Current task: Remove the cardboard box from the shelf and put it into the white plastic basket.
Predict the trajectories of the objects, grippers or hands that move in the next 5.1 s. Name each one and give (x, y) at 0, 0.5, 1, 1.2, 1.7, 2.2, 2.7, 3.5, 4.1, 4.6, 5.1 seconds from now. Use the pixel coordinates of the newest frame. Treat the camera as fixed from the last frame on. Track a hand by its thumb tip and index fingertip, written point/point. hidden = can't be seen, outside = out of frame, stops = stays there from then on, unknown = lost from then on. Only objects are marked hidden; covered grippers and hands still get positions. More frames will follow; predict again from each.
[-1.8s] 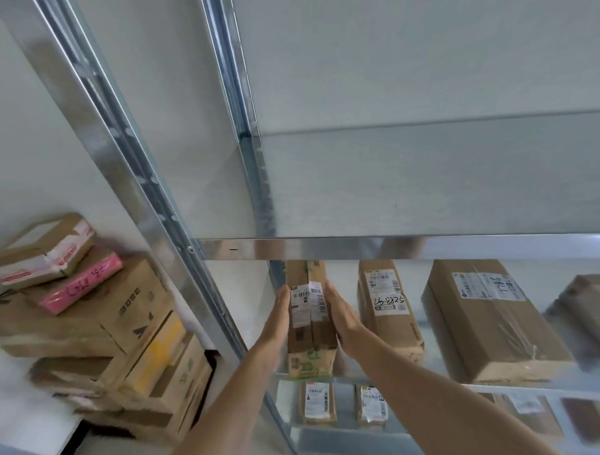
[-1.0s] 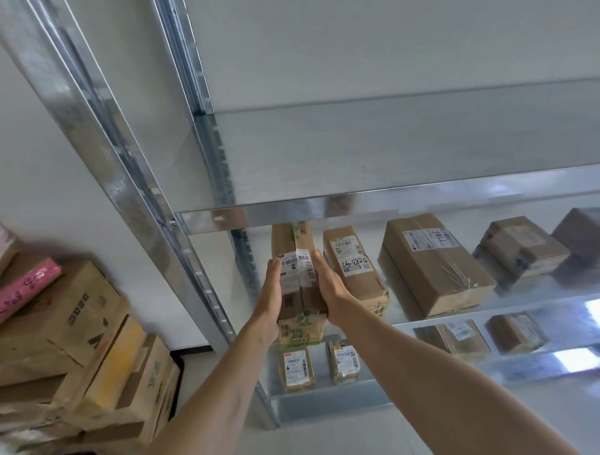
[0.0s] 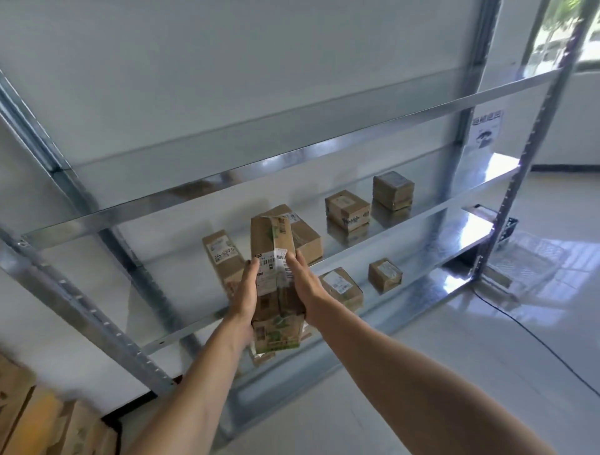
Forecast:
long cardboard box with green print: (276, 281) (391, 275) (465, 291) (497, 292) (590, 266) outside outside outside outside outside (559, 184)
left hand: (258, 257)/(279, 269) (382, 247)/(405, 263) (466, 264)/(482, 283) (499, 263)/(513, 281) (598, 237)/outside outside outside outside outside outside/(589, 152) (573, 181)/(548, 186)
right hand: (286, 252)/(292, 251) (410, 250)/(405, 247) (492, 272)/(490, 266) (530, 277)/(526, 270) outside outside outside outside outside outside (565, 182)/(555, 180)

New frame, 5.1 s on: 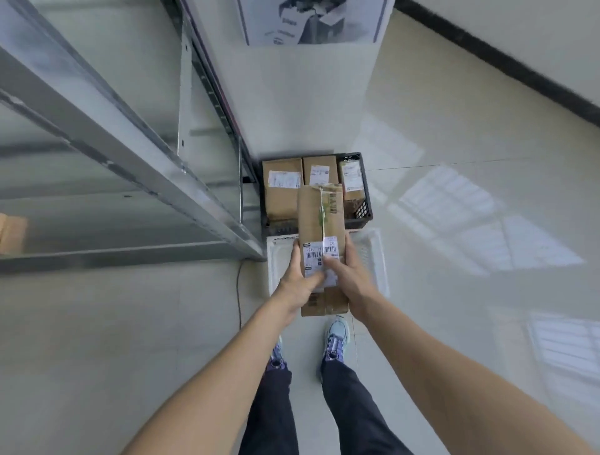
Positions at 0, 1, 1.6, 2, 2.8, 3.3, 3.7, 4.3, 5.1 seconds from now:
long cardboard box with green print: (322, 248) (286, 265) (286, 267) (285, 266) (284, 268) (285, 271) (285, 271) (285, 271) hidden
left hand: (330, 268)/(302, 239) (289, 276)/(275, 265) (287, 273)/(270, 262) (285, 274)/(270, 261) (282, 290)/(265, 272) (283, 262)/(274, 250) (291, 221)/(277, 201) (157, 224)/(54, 118) unknown
right hand: (322, 258)/(338, 231) (285, 271)/(291, 258) (286, 273)/(292, 261) (286, 274)/(293, 261) (289, 268)/(294, 263) (293, 249)/(298, 243) (296, 213)/(301, 196) (182, 188)/(191, 87) unknown

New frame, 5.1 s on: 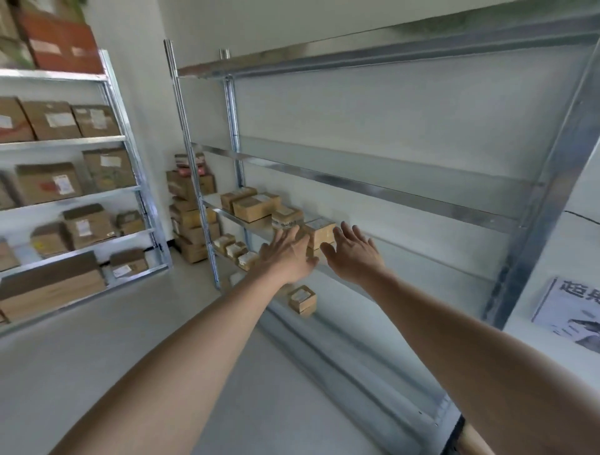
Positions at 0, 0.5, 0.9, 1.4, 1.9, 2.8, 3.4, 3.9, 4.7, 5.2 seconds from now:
narrow cardboard box with handwritten label: (238, 198) (238, 198) (238, 198) (238, 198) (238, 198) (238, 198) (238, 198) (234, 200) (230, 190) (215, 184)
left hand: (317, 256)/(308, 235) (231, 241)/(222, 224) (217, 210)/(207, 200) (199, 200)/(193, 194) (185, 187)/(183, 178) (211, 175)/(211, 170) (227, 175)/(231, 182) (233, 182)/(237, 191) (226, 176)/(229, 183) (209, 169)/(210, 177)
right hand: (324, 241)/(335, 225) (231, 228)/(241, 214) (217, 202)/(224, 193) (198, 194)/(205, 187) (188, 182)/(197, 177) (213, 174)/(222, 173) (234, 178)/(243, 183) (239, 186)/(237, 193) (232, 180)/(232, 186) (217, 176)/(219, 181)

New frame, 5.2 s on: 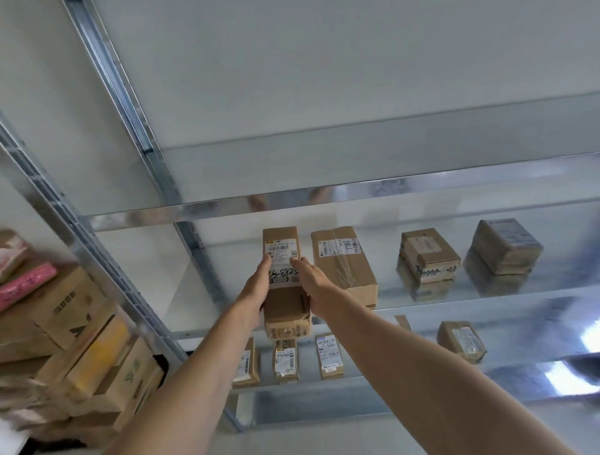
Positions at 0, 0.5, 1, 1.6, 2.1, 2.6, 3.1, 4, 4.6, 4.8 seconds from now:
narrow cardboard box with handwritten label: (285, 281) (342, 291) (461, 328) outside outside outside outside outside outside outside
left hand: (269, 255)/(290, 274) (328, 257)/(353, 281) (456, 288)/(483, 319) outside outside outside outside outside outside outside
right hand: (290, 259)/(287, 266) (353, 265)/(345, 263) (485, 305)/(473, 300) outside outside outside outside outside outside outside

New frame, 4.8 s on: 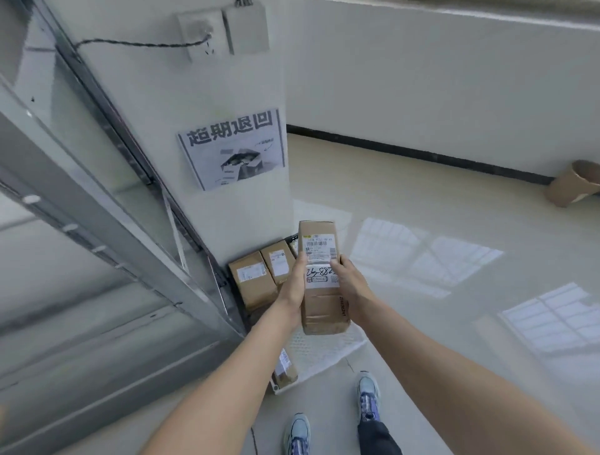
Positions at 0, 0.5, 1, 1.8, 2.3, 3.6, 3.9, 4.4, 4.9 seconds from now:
narrow cardboard box with handwritten label: (322, 277) (318, 271) (299, 314) (293, 334) (291, 338) (297, 341) stops
left hand: (305, 253)/(330, 259) (300, 267)/(316, 264) (289, 313)/(299, 310) (288, 328)/(292, 335) (288, 336)/(285, 336) (279, 293)/(269, 285) (274, 259)/(256, 248) (276, 215)/(236, 196) (132, 379)/(47, 337)
right hand: (330, 262)/(322, 259) (315, 270)/(315, 264) (302, 317)/(301, 306) (300, 340)/(298, 328) (301, 345)/(295, 333) (283, 288)/(286, 286) (279, 249)/(279, 235) (279, 202)/(267, 172) (123, 329)/(105, 248)

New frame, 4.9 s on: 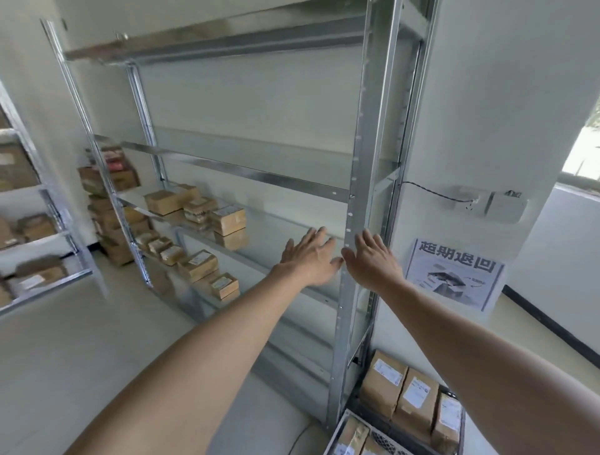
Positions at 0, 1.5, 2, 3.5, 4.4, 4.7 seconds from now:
left hand: (339, 255)/(332, 236) (119, 208)/(112, 198) (99, 197)/(96, 189) (139, 171)/(143, 169) (161, 174)/(172, 189) (168, 184)/(178, 198)
right hand: (346, 246)/(358, 231) (133, 203)/(145, 195) (112, 195)/(125, 187) (146, 172)/(159, 170) (172, 184)/(176, 189) (175, 190)/(184, 194)

